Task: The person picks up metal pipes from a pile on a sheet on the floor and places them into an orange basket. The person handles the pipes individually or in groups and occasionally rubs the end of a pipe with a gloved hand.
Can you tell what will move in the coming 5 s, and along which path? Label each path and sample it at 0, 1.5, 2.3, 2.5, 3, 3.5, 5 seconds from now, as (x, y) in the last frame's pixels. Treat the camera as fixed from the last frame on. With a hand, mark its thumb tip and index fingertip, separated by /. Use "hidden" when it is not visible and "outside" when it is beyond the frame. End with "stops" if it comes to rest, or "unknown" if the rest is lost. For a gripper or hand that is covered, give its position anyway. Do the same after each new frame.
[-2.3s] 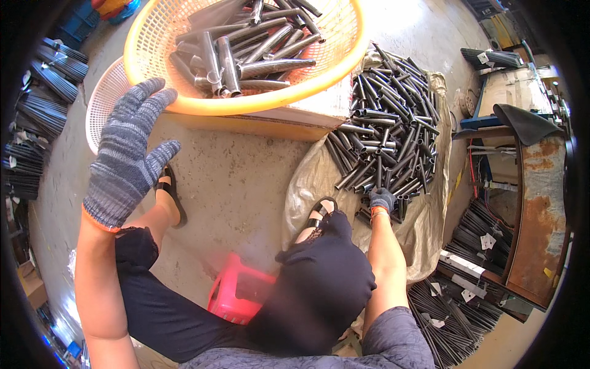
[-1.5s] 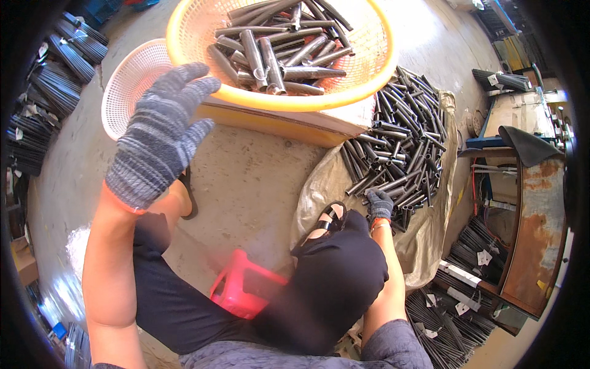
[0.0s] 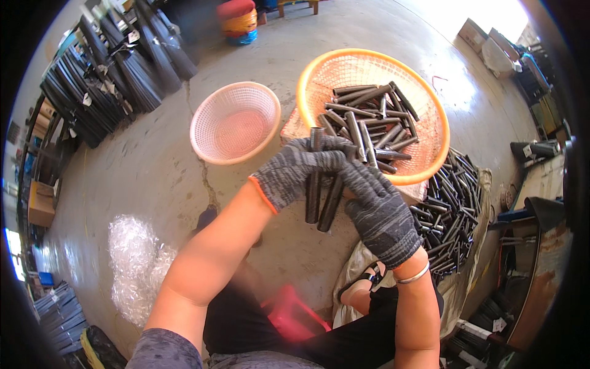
pair of dark metal pipes: (323, 184) (358, 171) (341, 186) (359, 188) (362, 191) (356, 179) (360, 182)
small flat scraper blade: hidden (383, 172) hidden hidden hidden (412, 160) (378, 179)
left hand: (341, 157)/(351, 146) (367, 191)/(372, 169) (357, 182)/(368, 170) (364, 186)/(375, 171) (360, 203)/(375, 189) (358, 187)/(365, 169) (353, 185)/(368, 165)
right hand: (356, 205)/(342, 168) (387, 185)/(390, 176) (380, 187)/(382, 180) (382, 184)/(384, 178) (391, 179)/(396, 175) (417, 171)/(421, 164) (387, 183)/(387, 175)

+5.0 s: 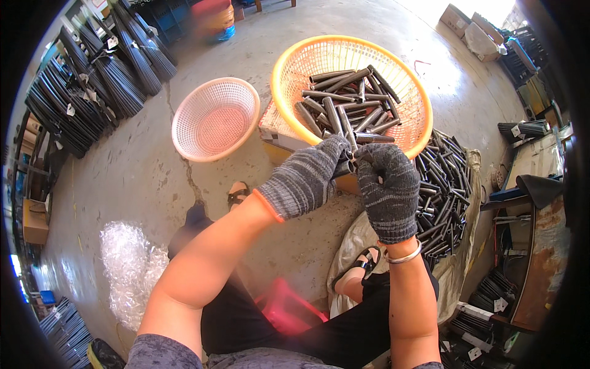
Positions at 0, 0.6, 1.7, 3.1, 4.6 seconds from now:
pair of dark metal pipes: (340, 166) (323, 163) hidden hidden hidden
small flat scraper blade: (358, 161) (382, 140) (442, 145) hidden hidden
left hand: (333, 170)/(346, 148) (321, 172)/(332, 152) (310, 131)/(329, 126) (345, 175)/(340, 156) (344, 162)/(359, 137)
right hand: (367, 165)/(366, 157) (405, 151)/(408, 145) (444, 152)/(446, 150) (390, 272)/(397, 264) (379, 143)/(369, 135)

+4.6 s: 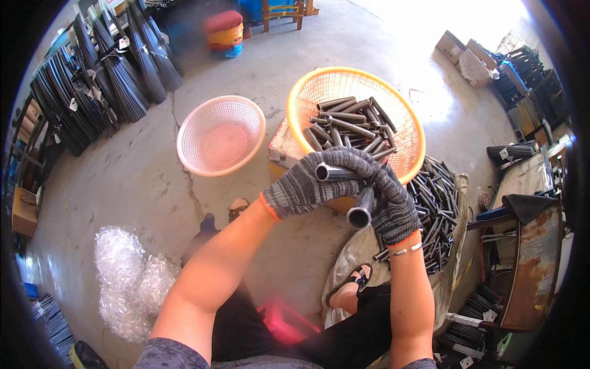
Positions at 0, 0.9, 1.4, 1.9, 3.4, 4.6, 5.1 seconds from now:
pair of dark metal pipes: (352, 189) (350, 190) (354, 196) (352, 198) (336, 207) (343, 190) (347, 192)
small flat scraper blade: hidden (386, 174) (384, 189) (384, 193) (370, 200) (367, 189) hidden
left hand: (356, 185)/(369, 166) (362, 207)/(363, 191) (357, 214)/(361, 202) (350, 217)/(359, 203) (341, 223)/(358, 213) (337, 201)/(349, 174) (342, 207)/(352, 173)
right hand: (382, 170)/(373, 163) (387, 184)/(387, 175) (384, 196)/(385, 184) (384, 199)/(383, 189) (383, 192)/(386, 187) (372, 198)/(372, 193) (374, 194)/(375, 191)

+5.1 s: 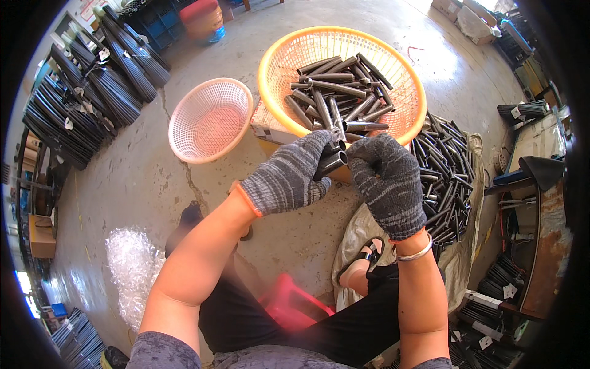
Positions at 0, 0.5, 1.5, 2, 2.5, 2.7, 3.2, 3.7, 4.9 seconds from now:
pair of dark metal pipes: (329, 160) (336, 164) (320, 202) hidden hidden hidden hidden hidden hidden
small flat scraper blade: hidden hidden (444, 122) (436, 126) (449, 124) (471, 121) hidden hidden hidden
left hand: (326, 179)/(332, 137) (334, 186)/(336, 166) (342, 182)/(348, 171) (297, 118)/(309, 108) (303, 116)/(320, 114) (305, 115)/(322, 111) (302, 135)/(309, 126) (324, 157)/(325, 142) (347, 178)/(361, 145)
right hand: (360, 160)/(359, 155) (377, 148)/(379, 139) (442, 130)/(444, 121) (434, 133)/(438, 125) (445, 130)/(452, 124) (466, 128)/(472, 121) (425, 236)/(423, 239) (401, 234)/(402, 232) (434, 236)/(436, 230)

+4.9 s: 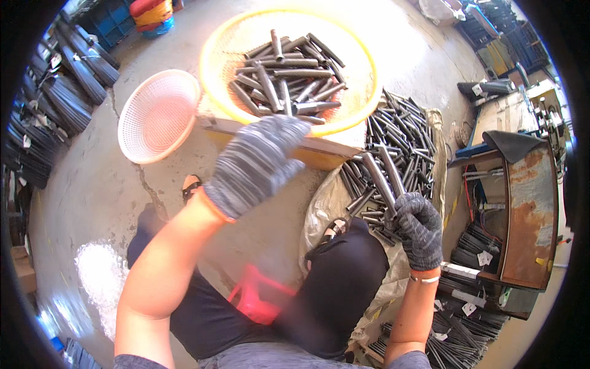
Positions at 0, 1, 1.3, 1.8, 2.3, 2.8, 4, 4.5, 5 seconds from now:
pair of dark metal pipes: (387, 182) (216, 123) (244, 117) (244, 120) (272, 140) (268, 170) (273, 144) (258, 158) (272, 145)
small flat scraper blade: hidden hidden hidden (279, 141) hidden hidden (284, 143) (289, 142) (297, 143)
left hand: (298, 164)/(311, 128) (219, 93)/(237, 77) (251, 106)/(253, 88) (268, 120)/(259, 110) (291, 164)/(288, 140) (291, 181)/(302, 161) (284, 162)/(282, 136) (280, 161)/(285, 133) (290, 170)/(292, 139)
right hand: (399, 217)/(401, 210) (270, 217)/(263, 210) (307, 182)/(301, 168) (309, 160)/(303, 148) (298, 144)/(301, 134) (319, 123)/(323, 119) (295, 147)/(297, 133) (304, 140)/(303, 125) (305, 144)/(303, 132)

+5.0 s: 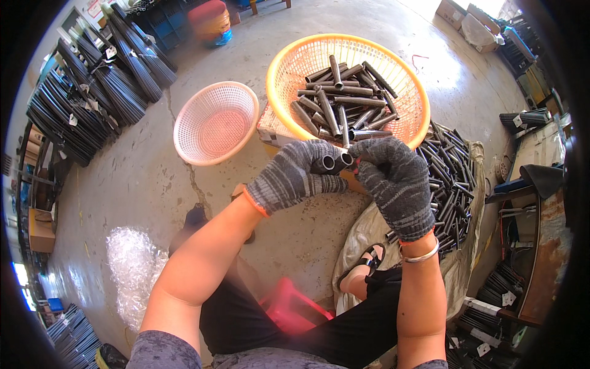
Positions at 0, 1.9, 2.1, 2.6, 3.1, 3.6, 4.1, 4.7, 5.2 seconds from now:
pair of dark metal pipes: (332, 164) (323, 188) (319, 190) (295, 156) (329, 126) hidden hidden hidden hidden
small flat scraper blade: (355, 165) (359, 169) (374, 146) (380, 139) (384, 134) (388, 129) (458, 154) hidden hidden
left hand: (346, 188)/(350, 161) (343, 202)/(356, 182) (338, 201)/(348, 189) (302, 121)/(310, 112) (289, 115)/(285, 108) (296, 123)/(294, 114) (300, 128)/(301, 116) (312, 140)/(314, 127) (324, 154)/(322, 140)
right hand: (361, 167)/(362, 156) (374, 154)/(376, 145) (388, 145)/(389, 137) (302, 218)/(301, 209) (338, 173)/(337, 165) (398, 133)/(400, 126) (454, 157)/(457, 156) (397, 240)/(402, 239) (381, 231)/(383, 231)

